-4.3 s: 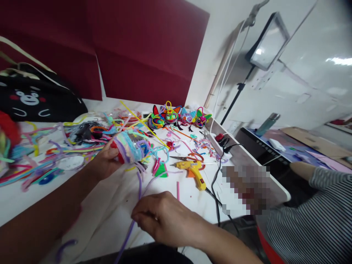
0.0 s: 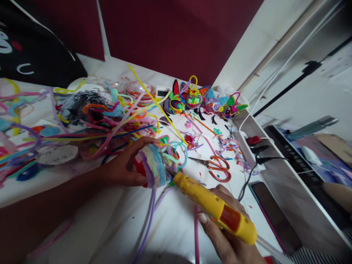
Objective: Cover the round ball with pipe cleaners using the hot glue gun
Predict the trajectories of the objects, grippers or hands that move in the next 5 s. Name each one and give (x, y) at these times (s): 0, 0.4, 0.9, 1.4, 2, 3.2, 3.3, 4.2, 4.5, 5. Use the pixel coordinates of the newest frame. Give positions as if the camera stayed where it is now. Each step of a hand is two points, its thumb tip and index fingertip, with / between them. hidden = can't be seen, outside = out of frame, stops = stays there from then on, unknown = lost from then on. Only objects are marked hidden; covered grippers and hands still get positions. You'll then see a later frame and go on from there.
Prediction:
round ball wrapped in pipe cleaners: (153, 166) (153, 165) (155, 173) (156, 172) (154, 168) (154, 171) (154, 169) (154, 172) (154, 176) (158, 172)
yellow hot glue gun: (216, 208) (216, 207) (215, 203) (218, 211) (219, 219) (218, 214) (218, 218) (218, 212) (214, 205) (235, 193)
left hand: (151, 183)/(158, 145) (149, 182)/(158, 145) (151, 196)/(163, 152) (149, 194)/(162, 151) (145, 185)/(158, 145) (147, 189)/(161, 150) (146, 187)/(160, 148) (147, 190)/(161, 150) (148, 196)/(161, 153) (145, 187)/(159, 149)
right hand: (203, 214)/(200, 206) (205, 213)/(202, 204) (204, 214)/(200, 202) (207, 222)/(202, 208) (209, 232)/(205, 214) (209, 228)/(203, 210) (210, 229)/(205, 213) (211, 229)/(204, 208) (207, 222)/(200, 209) (220, 218)/(215, 211)

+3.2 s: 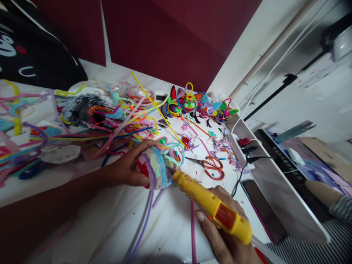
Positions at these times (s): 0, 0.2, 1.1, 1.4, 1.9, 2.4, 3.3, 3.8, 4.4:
round ball wrapped in pipe cleaners: (156, 167) (155, 166) (155, 168) (155, 172) (158, 169) (144, 140) (115, 143) (99, 144) (101, 156)
yellow hot glue gun: (212, 205) (213, 209) (213, 204) (209, 198) (229, 188) (212, 209) (190, 199) stops
left hand: (150, 182)/(161, 149) (149, 181)/(160, 147) (150, 184)/(161, 149) (150, 189)/(161, 151) (147, 182)/(159, 148) (133, 142)/(140, 110) unknown
right hand: (204, 214)/(199, 199) (205, 216)/(201, 202) (206, 214)/(200, 197) (203, 209)/(197, 197) (214, 206)/(210, 202) (210, 232)/(212, 229) unknown

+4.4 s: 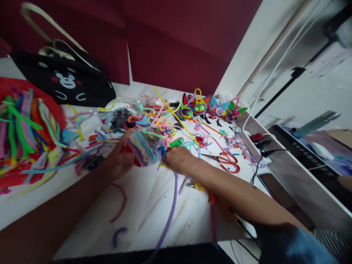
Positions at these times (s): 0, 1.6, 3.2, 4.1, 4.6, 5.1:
round ball wrapped in pipe cleaners: (145, 147) (131, 134) (78, 111) (88, 117) (94, 119) (85, 114)
left hand: (134, 157)/(140, 128) (125, 141)/(116, 112) (60, 114)/(59, 105) (72, 119)/(71, 108) (85, 120)/(83, 106) (67, 114)/(65, 93)
right hand: (168, 159)/(165, 163) (187, 148)/(185, 149) (156, 150)/(152, 151) (164, 120)/(164, 115) (180, 96)/(182, 93) (188, 104)/(194, 106)

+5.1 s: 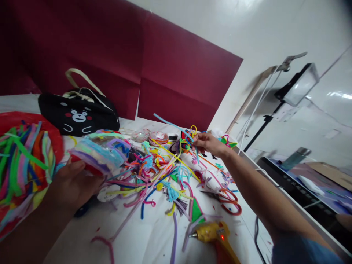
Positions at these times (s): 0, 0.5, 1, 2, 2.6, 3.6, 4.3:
round ball wrapped in pipe cleaners: (101, 153) (87, 147) (78, 145) (64, 143) (57, 143) (58, 142) (69, 143)
long light blue pipe cleaner: (175, 127) (145, 171) (145, 171) (154, 191) (153, 126) (158, 172) (153, 170)
left hand: (88, 155)/(89, 135) (74, 150)/(72, 127) (65, 149)/(66, 124) (43, 149)/(58, 134) (36, 149)/(59, 133) (31, 149)/(52, 141) (47, 148)/(63, 141)
right hand: (190, 142)/(195, 143) (173, 155)/(173, 156) (160, 155)/(159, 150) (123, 176)/(123, 176) (150, 129)/(153, 131) (151, 167)/(154, 164) outside

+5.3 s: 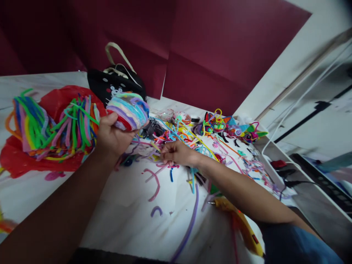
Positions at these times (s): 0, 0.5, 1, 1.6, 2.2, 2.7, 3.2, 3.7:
round ball wrapped in pipe cleaners: (128, 112) (136, 116) (131, 114) (132, 113) (139, 116) (148, 122) (151, 124) (148, 123)
left hand: (117, 113)/(123, 100) (128, 116)/(129, 96) (121, 112)/(125, 97) (122, 112)/(131, 103) (132, 118)/(136, 109) (143, 126)/(141, 100) (147, 131)/(147, 110) (143, 130)/(142, 110)
right hand: (163, 158)/(162, 160) (194, 156)/(192, 151) (179, 152)/(176, 152) (177, 165)/(174, 163) (190, 173)/(187, 171) (202, 172)/(196, 171) (166, 205)/(162, 208) (182, 190)/(177, 193)

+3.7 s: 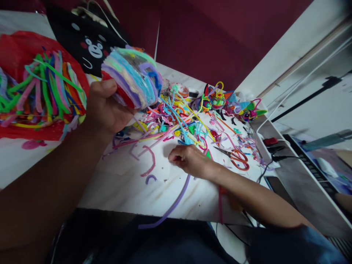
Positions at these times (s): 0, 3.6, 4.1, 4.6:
round ball wrapped in pipe cleaners: (132, 78) hidden hidden (182, 135)
right hand: (174, 162)/(170, 164) (205, 120)/(205, 119) (221, 110)/(222, 113) (244, 129)/(244, 126)

